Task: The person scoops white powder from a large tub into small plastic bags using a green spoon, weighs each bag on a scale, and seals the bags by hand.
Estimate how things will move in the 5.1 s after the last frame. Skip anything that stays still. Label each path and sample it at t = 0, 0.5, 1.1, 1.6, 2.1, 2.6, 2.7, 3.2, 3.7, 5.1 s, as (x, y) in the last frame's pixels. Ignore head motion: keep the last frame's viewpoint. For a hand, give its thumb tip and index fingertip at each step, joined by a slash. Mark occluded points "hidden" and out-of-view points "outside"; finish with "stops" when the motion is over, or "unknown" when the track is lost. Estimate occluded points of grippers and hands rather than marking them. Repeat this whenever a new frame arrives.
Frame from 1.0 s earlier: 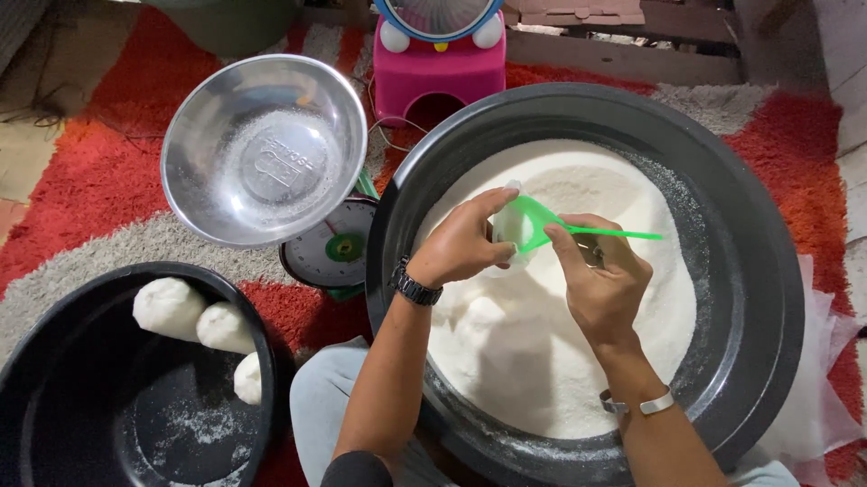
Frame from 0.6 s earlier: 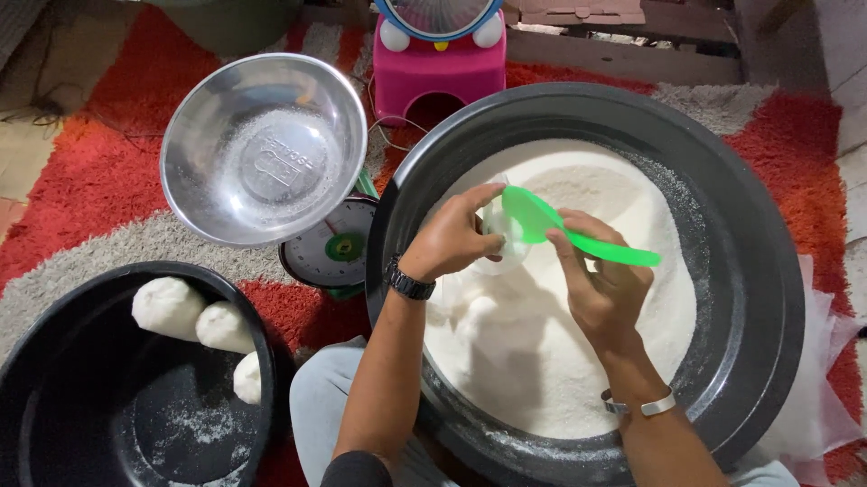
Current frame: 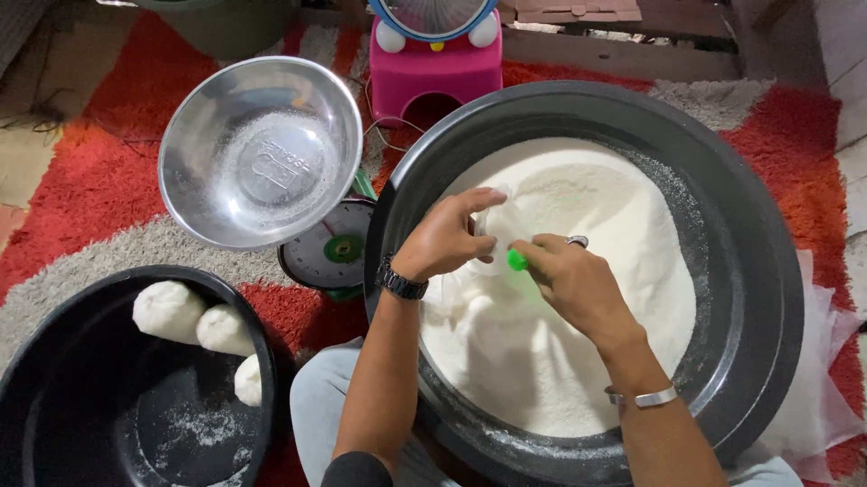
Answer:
green plastic spoon: (518, 258) (547, 240) (608, 215) (591, 231) (595, 230) (624, 185) (606, 189) (585, 195) (586, 196) (580, 199)
small clear plastic bag: (496, 237) (507, 229) (511, 231) (517, 230) (514, 231) (511, 230) (509, 231) stops
left hand: (486, 246)/(501, 197) (489, 234)/(507, 188) (493, 245)/(507, 190) (501, 240)/(512, 182) (497, 244)/(506, 188) (497, 247)/(506, 195) (497, 248)/(507, 196) (497, 249)/(509, 188) (491, 246)/(507, 184) (495, 249)/(507, 192)
right hand: (530, 259)/(511, 243) (542, 245)/(532, 237) (611, 213)/(615, 210) (575, 235)/(576, 237) (602, 216)/(606, 218) (645, 170)/(644, 171) (627, 173)/(626, 174) (588, 182)/(591, 184) (589, 180)/(595, 183) (582, 192)/(583, 190)

